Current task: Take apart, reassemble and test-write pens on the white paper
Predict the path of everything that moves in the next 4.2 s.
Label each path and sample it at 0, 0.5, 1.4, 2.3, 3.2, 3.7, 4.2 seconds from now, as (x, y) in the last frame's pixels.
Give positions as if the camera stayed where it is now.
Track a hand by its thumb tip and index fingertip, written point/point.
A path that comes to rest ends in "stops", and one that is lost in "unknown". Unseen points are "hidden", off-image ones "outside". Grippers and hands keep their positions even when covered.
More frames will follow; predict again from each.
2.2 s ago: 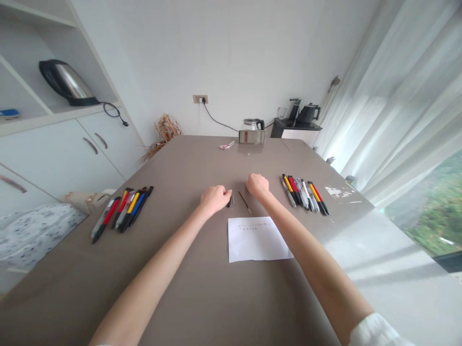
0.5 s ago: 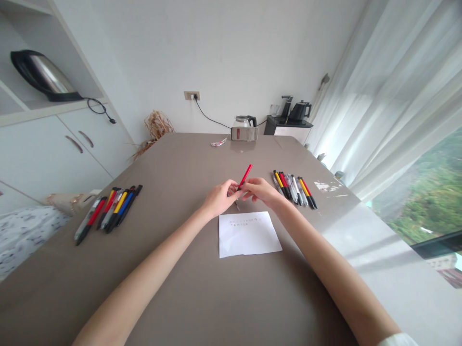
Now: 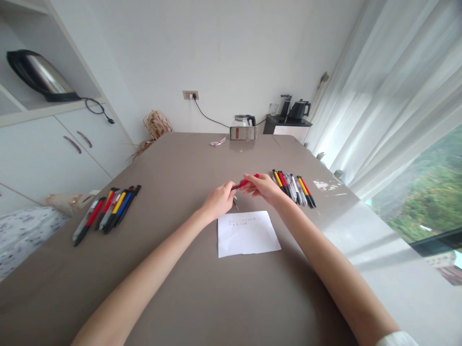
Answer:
red pen barrel: (248, 180) (246, 179) (249, 176) (240, 179) (243, 184) (245, 186) (248, 190)
black pen top cap with clip: (235, 187) (234, 184) (235, 179) (225, 180) (223, 173) (229, 180) (229, 188)
left hand: (235, 191)/(238, 190) (236, 187)/(238, 186) (234, 183)/(239, 180) (233, 180)/(232, 182) (224, 176)/(228, 175) (230, 185)/(231, 180) (232, 191)/(229, 190)
right hand: (246, 175)/(243, 183) (243, 173)/(241, 182) (253, 168)/(248, 175) (247, 176)/(245, 179) (243, 186)/(243, 185) (244, 186)/(245, 189) (244, 201)/(250, 199)

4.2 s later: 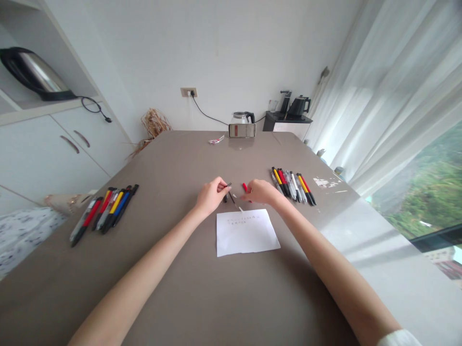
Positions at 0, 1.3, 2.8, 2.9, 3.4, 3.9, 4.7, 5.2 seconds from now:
red pen barrel: (246, 188) (247, 184) (231, 183) (231, 182) (226, 180) (220, 178) (222, 180) (226, 182)
black pen top cap with clip: (227, 186) (242, 196) stops
small white pen clicker piece: hidden (251, 200) (235, 174) (235, 175) (230, 172) (224, 175) (226, 177) hidden
left hand: (230, 189)/(227, 189) (233, 189)/(242, 182) (232, 188)/(236, 184) (232, 188)/(236, 184) (228, 185)/(231, 179) (222, 183)/(225, 177) (223, 185)/(227, 179) (226, 188)/(229, 182)
right hand: (243, 199)/(249, 197) (252, 191)/(255, 193) (240, 174)/(235, 173) (241, 173)/(236, 172) (239, 174)/(230, 169) (236, 196)/(232, 194) (240, 196)/(237, 197) (239, 177)/(235, 177)

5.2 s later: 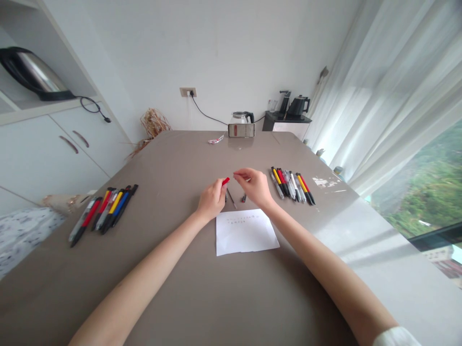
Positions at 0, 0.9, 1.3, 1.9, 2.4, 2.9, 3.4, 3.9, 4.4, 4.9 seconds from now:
thin ink refill: (231, 198) (231, 198) (232, 192) (242, 171) (240, 170) (227, 173) (227, 172) (228, 172) (233, 175) (231, 175)
right hand: (238, 177)/(234, 177) (233, 193)/(235, 192) (243, 200)/(241, 201) (242, 185)/(242, 185) (237, 177)/(233, 177) (230, 197)/(227, 189) (228, 196)/(226, 190) (238, 180)/(235, 179) (250, 162)/(246, 158) (239, 172)/(240, 160)

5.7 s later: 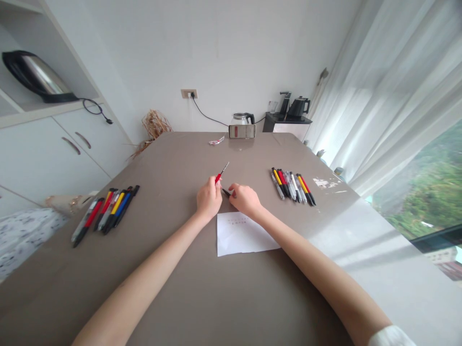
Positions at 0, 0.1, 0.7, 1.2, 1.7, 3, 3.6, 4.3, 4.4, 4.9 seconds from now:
black pen grip section: (227, 192) (228, 195) (250, 160) (248, 161) (248, 161) (234, 184) (234, 186) (234, 188) (231, 189) (229, 188)
thin ink refill: (224, 169) (225, 169) (230, 174) (232, 174) (232, 174) hidden hidden hidden hidden hidden
left hand: (219, 184)/(220, 180) (220, 184)/(221, 180) (224, 186)/(225, 183) (224, 187)/(226, 184) (224, 187)/(226, 183) (229, 189)/(229, 186) (230, 191)/(230, 188) (230, 191)/(230, 189) (232, 192)/(229, 186) (231, 192)/(228, 190)
right hand: (234, 197)/(231, 193) (235, 199)/(232, 197) (250, 165)/(247, 160) (248, 166)/(245, 160) (247, 166)/(245, 159) (239, 187)/(238, 184) (240, 186)/(240, 187) (238, 185)/(243, 195) (238, 184)/(245, 197) (237, 186)/(239, 193)

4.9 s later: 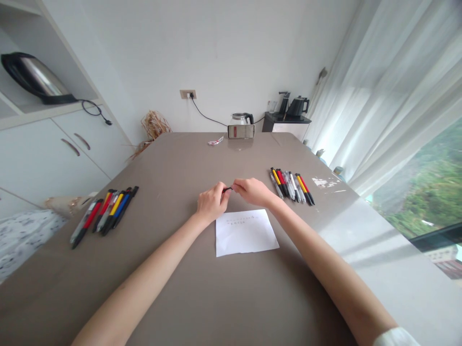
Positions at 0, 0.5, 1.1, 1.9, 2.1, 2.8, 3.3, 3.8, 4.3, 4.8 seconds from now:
red pen barrel: hidden hidden (221, 183) (225, 183) (225, 182) (227, 176) (265, 170) (285, 209) (276, 210) (270, 204)
black pen top cap with clip: (249, 199) (249, 199) (237, 190) (239, 187) (240, 186) (243, 176) (279, 173) (301, 208) (288, 204) (279, 192)
black pen grip section: (227, 188) (233, 187) (205, 176) (203, 175) (202, 174) (203, 176) (237, 165) (258, 207) (254, 213) (253, 214)
left hand: (230, 192)/(227, 190) (229, 192)/(233, 183) (215, 182)/(214, 176) (214, 180)/(213, 177) (215, 180)/(213, 176) (215, 178)/(215, 176) (250, 196)/(249, 193) (284, 292)/(262, 236) (283, 294)/(264, 240) (282, 292)/(265, 241)
right hand: (236, 187)/(238, 193) (241, 185)/(247, 191) (241, 196)/(242, 195) (239, 191)/(235, 190) (239, 189)/(235, 189) (237, 182)/(235, 175) (250, 162)/(243, 162) (245, 207)/(253, 207) (245, 213)/(251, 217) (246, 214)/(252, 218)

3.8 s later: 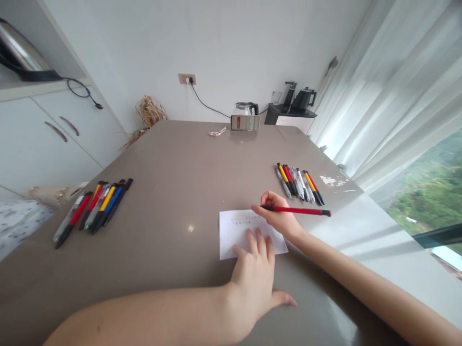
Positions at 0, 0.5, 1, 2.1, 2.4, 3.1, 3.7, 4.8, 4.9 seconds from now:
red pen barrel: (299, 210) (288, 211) (280, 203) stops
black pen top cap with clip: (326, 212) (310, 208) (297, 192) stops
black pen grip section: (268, 207) (262, 213) stops
right hand: (254, 207)/(262, 206) (252, 213)/(259, 217) (253, 213)/(260, 218) (256, 214)/(262, 218) stops

